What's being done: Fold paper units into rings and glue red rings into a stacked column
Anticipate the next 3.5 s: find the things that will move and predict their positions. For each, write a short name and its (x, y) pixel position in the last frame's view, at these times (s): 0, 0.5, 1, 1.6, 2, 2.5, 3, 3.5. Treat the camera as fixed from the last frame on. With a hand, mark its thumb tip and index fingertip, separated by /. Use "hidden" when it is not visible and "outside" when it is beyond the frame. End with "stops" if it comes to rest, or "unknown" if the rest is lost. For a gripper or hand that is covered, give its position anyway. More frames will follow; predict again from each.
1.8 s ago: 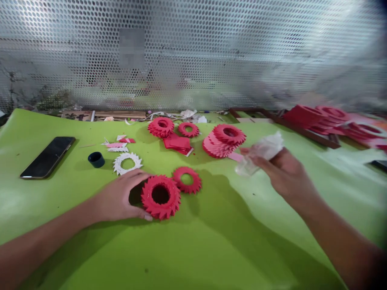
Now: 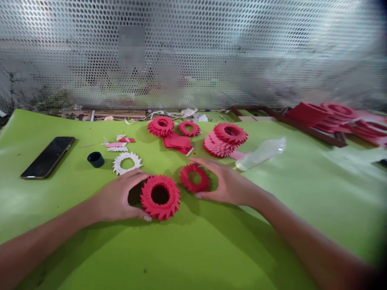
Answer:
red serrated paper ring: (195, 178) (174, 193) (165, 191) (186, 169) (165, 193) stops
left hand: (153, 221)/(154, 179) (154, 222)/(150, 163) (155, 218)/(153, 172) (153, 215)/(150, 168) (154, 219)/(157, 177) (154, 216)/(158, 187) (153, 211)/(157, 185) (148, 214)/(161, 194)
right hand: (194, 194)/(189, 158) (177, 220)/(166, 162) (167, 218)/(158, 167) (185, 201)/(179, 147) (167, 220)/(157, 171) (165, 225)/(156, 174) (172, 218)/(160, 177) (171, 216)/(161, 176)

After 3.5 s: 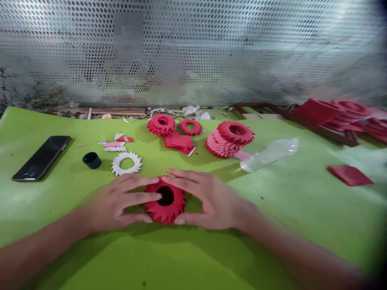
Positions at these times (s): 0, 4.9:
red serrated paper ring: (165, 197) (158, 194)
bundle of red paper slips: (350, 175) (335, 187)
left hand: (147, 219)/(161, 197) (137, 205)/(153, 186)
right hand: (172, 222)/(161, 178) (330, 172)/(332, 167)

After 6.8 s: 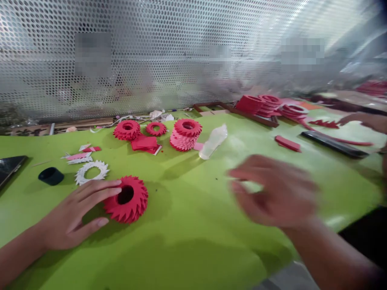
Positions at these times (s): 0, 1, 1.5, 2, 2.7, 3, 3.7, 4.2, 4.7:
left hand: (105, 210)/(120, 188) (109, 213)/(121, 191) (117, 216)/(122, 182) (116, 214)/(121, 181) (104, 204)/(119, 192) (105, 203)/(119, 191) (101, 215)/(122, 204) (107, 229)/(126, 207) (106, 222)/(125, 202)
right hand: (202, 164)/(198, 161) (144, 163)/(138, 151) (137, 216)/(124, 182) (138, 217)/(124, 183) (142, 211)/(126, 183) (144, 213)/(126, 183) (134, 210)/(123, 174) (133, 208)/(122, 172) (134, 206)/(127, 170)

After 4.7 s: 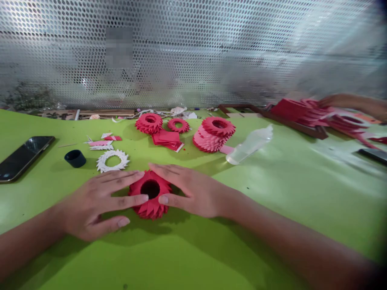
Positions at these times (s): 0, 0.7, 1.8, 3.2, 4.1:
red serrated paper ring: (150, 190) (150, 198) (144, 192) (145, 193) (146, 179)
left hand: (125, 215)/(148, 198) (137, 220)/(142, 171) (143, 226)/(146, 170) (130, 238)/(155, 201) (136, 208)/(147, 179)
right hand: (157, 203)/(148, 163) (154, 195)/(151, 165) (150, 222)/(145, 167) (151, 212)/(145, 168) (148, 214)/(150, 175)

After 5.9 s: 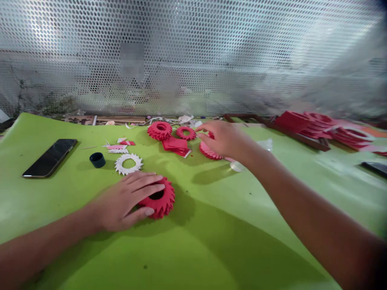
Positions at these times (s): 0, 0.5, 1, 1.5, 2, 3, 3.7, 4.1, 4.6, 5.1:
clear glue bottle: (254, 153) (254, 153) (254, 153) (254, 153) (254, 153) (254, 153) (254, 153) (254, 153) (252, 143) (196, 135)
red serrated paper ring: (186, 133) (183, 122) (201, 176) stops
red serrated paper ring: hidden (186, 133) (186, 133) (187, 128) (205, 173) stops
red serrated paper ring: (161, 127) (161, 127) (161, 127) (161, 127) (161, 127) (164, 127) (203, 160) (203, 171) stops
left hand: (152, 208)/(164, 185) (149, 198)/(159, 177) (147, 197)/(159, 179) (144, 198)/(160, 182) (144, 197)/(157, 184) (144, 197)/(158, 187) (143, 196)/(156, 185) (143, 198)/(156, 184) (150, 216)/(150, 169) (154, 219)/(154, 170)
right hand: (195, 136)/(192, 134) (186, 132)/(190, 132) (193, 168)/(197, 171) (187, 135)/(188, 133) (197, 162)/(198, 161) (169, 137)/(159, 127) (213, 174)/(200, 165) (252, 166)/(250, 163) (238, 148)/(241, 144) (195, 146)/(197, 128)

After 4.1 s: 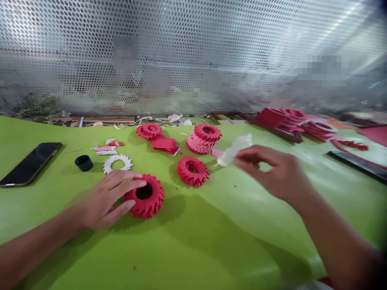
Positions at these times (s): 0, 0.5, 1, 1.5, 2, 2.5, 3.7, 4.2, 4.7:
clear glue bottle: (235, 151) (235, 139) (179, 133) (167, 160) (161, 165) (161, 165) (163, 165) (163, 167) (163, 169)
left hand: (133, 198)/(145, 184) (140, 216)/(140, 169) (145, 219)/(144, 170) (145, 219)/(146, 170) (146, 220)/(146, 170) (146, 221)/(147, 173) stops
right hand: (236, 160)/(234, 158) (223, 144)/(226, 140) (181, 144)/(181, 126) (179, 153)/(164, 152) (170, 160)/(155, 161) (170, 160)/(156, 156) (172, 161)/(160, 159) unknown

